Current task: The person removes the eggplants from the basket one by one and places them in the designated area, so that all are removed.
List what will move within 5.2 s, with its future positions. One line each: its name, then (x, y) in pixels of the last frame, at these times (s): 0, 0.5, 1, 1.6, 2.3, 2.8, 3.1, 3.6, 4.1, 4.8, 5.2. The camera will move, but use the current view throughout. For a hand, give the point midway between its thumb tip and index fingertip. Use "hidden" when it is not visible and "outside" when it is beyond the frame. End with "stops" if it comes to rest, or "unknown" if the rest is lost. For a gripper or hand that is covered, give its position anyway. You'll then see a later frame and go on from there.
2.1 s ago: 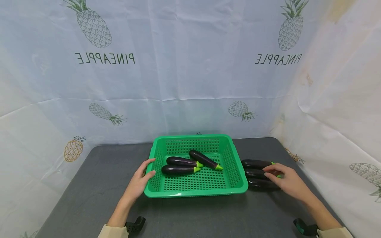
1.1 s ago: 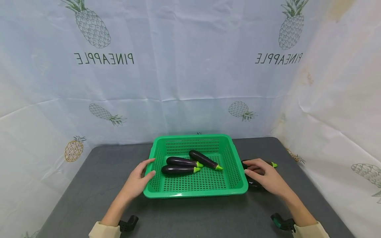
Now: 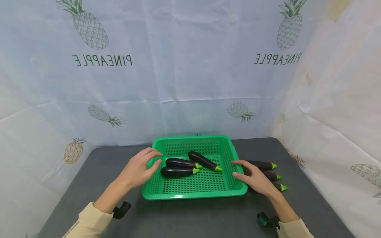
dark purple eggplant: (204, 161) (204, 161) (204, 161) (204, 161) (204, 161) (209, 163) (209, 163) (210, 160) (209, 159) (203, 161) (196, 164)
left hand: (160, 161) (177, 152) (195, 148) (205, 155) (209, 156) (210, 163) (210, 166) (211, 164) (212, 163) (204, 166) (197, 169)

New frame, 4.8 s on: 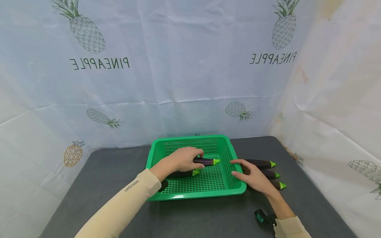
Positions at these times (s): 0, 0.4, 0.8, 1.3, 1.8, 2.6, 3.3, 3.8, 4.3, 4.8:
dark purple eggplant: (201, 161) (195, 164) (186, 164) (175, 164) (157, 161) (133, 156) (130, 164) (133, 170) stops
left hand: (203, 166) (195, 169) (188, 169) (177, 167) (158, 163) (134, 157) (132, 166) (136, 172) (137, 171) (136, 167)

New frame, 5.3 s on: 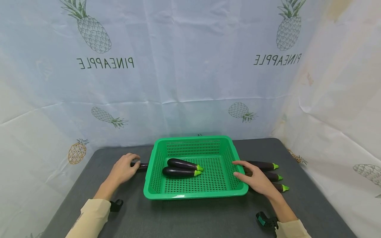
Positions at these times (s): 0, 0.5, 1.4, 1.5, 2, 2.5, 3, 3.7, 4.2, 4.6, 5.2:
dark purple eggplant: (180, 172) (180, 172) (180, 172) (180, 172) (180, 172) (180, 172) (180, 172) (184, 172) (184, 175) (183, 180) (184, 180)
left hand: (138, 163) (139, 156) (158, 157) (161, 158) (172, 163) (178, 168) (182, 172) (184, 176) (184, 177) (185, 182) (187, 182)

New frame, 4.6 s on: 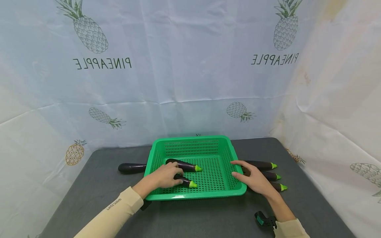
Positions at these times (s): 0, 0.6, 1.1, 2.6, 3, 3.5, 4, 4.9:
dark purple eggplant: (181, 180) (182, 180) (183, 180) (168, 173) (158, 168) (147, 165) (138, 163) (126, 164)
left hand: (183, 183) (185, 182) (186, 181) (169, 174) (159, 170) (148, 167) (139, 165) (125, 165)

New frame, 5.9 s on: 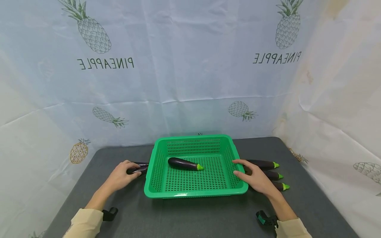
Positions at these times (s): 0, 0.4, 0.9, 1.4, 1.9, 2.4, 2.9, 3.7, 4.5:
left hand: (138, 172) (140, 174) (140, 175) (139, 168) (146, 159) (155, 155) (171, 149) (187, 148) (191, 156)

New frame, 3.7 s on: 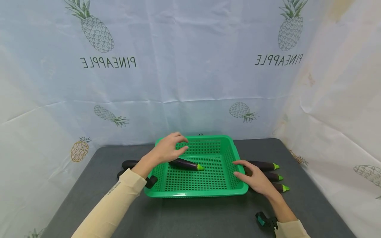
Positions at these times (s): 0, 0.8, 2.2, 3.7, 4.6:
dark purple eggplant: (185, 165) (185, 165) (186, 162) (172, 155) (149, 157)
left hand: (188, 148) (191, 156) (191, 164) (174, 156) (150, 158)

